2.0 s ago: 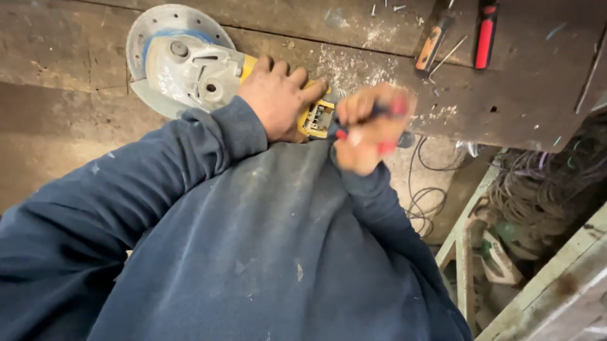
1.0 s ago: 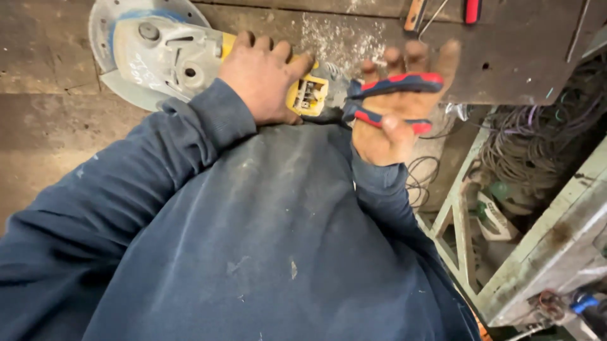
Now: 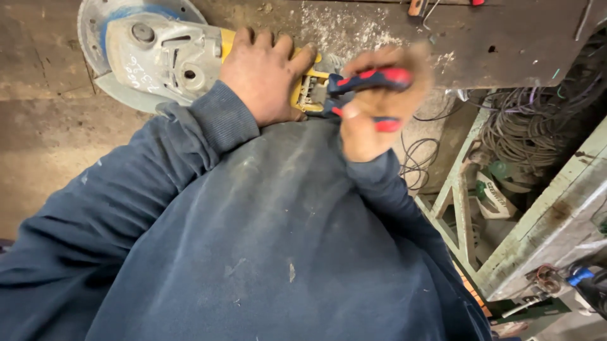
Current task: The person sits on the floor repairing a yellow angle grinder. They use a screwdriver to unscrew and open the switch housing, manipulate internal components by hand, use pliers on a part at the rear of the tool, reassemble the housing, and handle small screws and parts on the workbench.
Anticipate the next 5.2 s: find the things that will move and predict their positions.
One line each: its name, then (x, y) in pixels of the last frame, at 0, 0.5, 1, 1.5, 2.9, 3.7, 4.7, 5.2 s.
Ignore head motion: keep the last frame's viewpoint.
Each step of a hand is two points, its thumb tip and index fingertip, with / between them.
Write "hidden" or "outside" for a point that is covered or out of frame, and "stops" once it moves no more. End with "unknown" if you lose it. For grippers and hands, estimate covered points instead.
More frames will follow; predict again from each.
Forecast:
yellow angle grinder: (243, 68) (242, 67) (242, 69) (238, 70) (249, 69) (261, 86) stops
red and black pliers: (357, 96) (367, 92) (369, 104) (353, 130) (486, 62) (496, 59) (469, 60) (491, 68)
small metal brush holder: (312, 92) (312, 92) (312, 92) (310, 92) (389, 80) (433, 61) (402, 71) (418, 70)
left hand: (299, 120)/(307, 47) (303, 115)/(315, 43) (307, 116)/(320, 45) (301, 123)/(306, 48) (320, 98)/(320, 85) (259, 81)/(260, 69) unknown
right hand: (347, 109)/(421, 49) (382, 117)/(399, 76) (366, 130)/(395, 95) (329, 137)/(348, 103) (514, 76)/(520, 22) (541, 65)/(521, 53) (502, 55)/(514, 10) (530, 67)/(534, 34)

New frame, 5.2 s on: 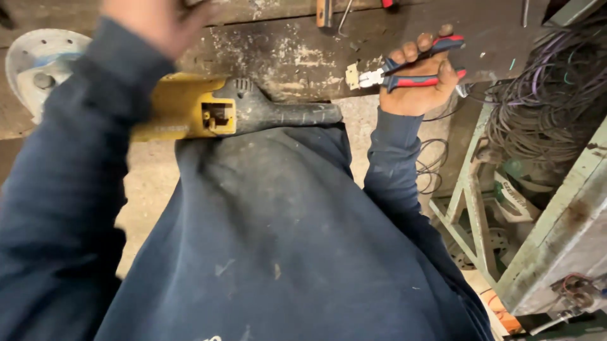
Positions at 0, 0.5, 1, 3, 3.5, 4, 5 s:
yellow angle grinder: (180, 107) (180, 107) (180, 107) (178, 103) (186, 109) (176, 109) (182, 139)
red and black pliers: (413, 68) outside outside hidden hidden hidden hidden
small metal brush holder: (353, 77) (280, 25) (273, 25) (273, 25) (273, 25) hidden hidden
left hand: (198, 13)/(185, 6) (88, 111)/(79, 99) (61, 153)/(63, 152) (100, 155)/(136, 168) (101, 167)/(121, 171) (40, 140)/(65, 143) (100, 194)/(97, 186)
right hand: (448, 64)/(449, 30) outside outside unknown

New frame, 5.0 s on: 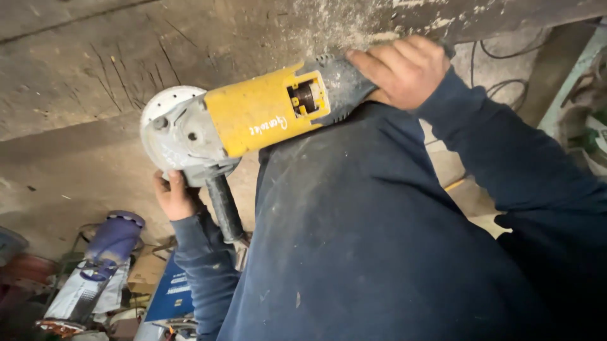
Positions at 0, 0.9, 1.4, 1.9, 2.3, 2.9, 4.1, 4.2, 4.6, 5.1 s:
yellow angle grinder: (258, 112) (270, 123) (271, 125) (273, 121) (273, 125) (277, 132) (277, 128) (277, 128) (275, 127) (268, 120)
left hand: (172, 171)/(166, 161) (150, 146)/(168, 122) (149, 142)/(169, 121) (155, 137)/(174, 131) (170, 160)/(184, 140) (183, 170)/(197, 146) (174, 164)/(182, 143) (173, 163)/(185, 142) (179, 154)/(194, 130) (184, 146)/(193, 132)
right hand: (358, 94)/(352, 55) (358, 97)/(344, 74) (358, 99)/(347, 74) (354, 104)/(342, 75) (356, 102)/(346, 73) (362, 99)/(345, 70) (365, 98)/(344, 72) (364, 98)/(343, 72) (364, 99)/(343, 73) (336, 123)/(331, 74)

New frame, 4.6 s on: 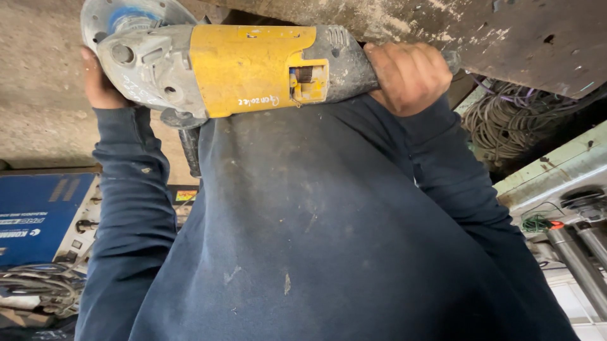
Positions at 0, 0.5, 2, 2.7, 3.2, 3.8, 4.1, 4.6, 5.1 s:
yellow angle grinder: (245, 70) (241, 58) stops
left hand: (81, 52)/(113, 25) (92, 43)/(110, 28) (87, 44)/(88, 8) (58, 45)/(95, 34) (60, 48)/(89, 13) (56, 48)/(92, 15) (56, 50)/(92, 28) (58, 47)/(86, 9) (61, 47)/(96, 35)
right hand: (373, 82)/(372, 45) (345, 99)/(371, 42) stops

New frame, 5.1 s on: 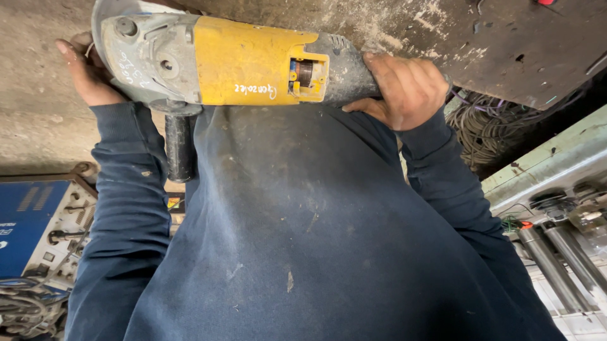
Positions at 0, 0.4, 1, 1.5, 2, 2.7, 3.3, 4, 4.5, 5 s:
left hand: (59, 51)/(95, 40) (59, 50)/(95, 28) (58, 49)/(91, 20) (58, 48)/(93, 34) (63, 46)/(86, 10) (62, 49)/(90, 23) (67, 48)/(89, 28) (66, 48)/(82, 19) (78, 55)/(88, 38) (101, 60)/(104, 35)
right hand: (344, 108)/(372, 54) (343, 108)/(371, 54) (344, 107)/(371, 53) (344, 107)/(370, 53) (345, 106)/(370, 52) (344, 107)/(370, 51) (342, 107)/(371, 52) (342, 106)/(370, 52) (348, 107)/(360, 45) (333, 101)/(309, 76)

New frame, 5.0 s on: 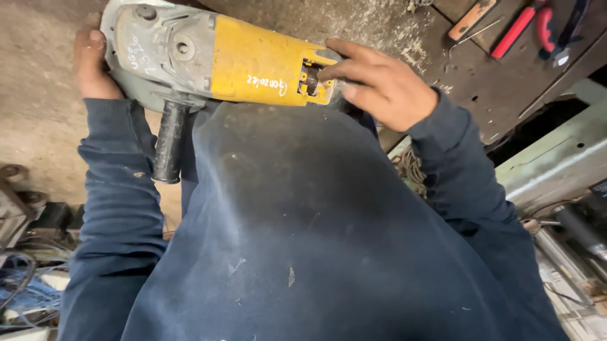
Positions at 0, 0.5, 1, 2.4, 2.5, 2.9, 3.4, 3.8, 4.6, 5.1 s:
left hand: (93, 35)/(98, 11) (99, 34)/(99, 9) (81, 33)/(93, 20) (77, 36)/(96, 31) (76, 34)/(93, 23) (84, 32)/(108, 29) (106, 54)/(102, 26) (85, 37)/(90, 18) (71, 19)/(95, 12) (96, 2)/outside
right hand: (346, 98)/(326, 73) (309, 110)/(315, 68) (310, 108)/(313, 70) (312, 103)/(316, 75) (312, 103)/(315, 75) (312, 104)/(315, 76) (311, 101)/(313, 75) stops

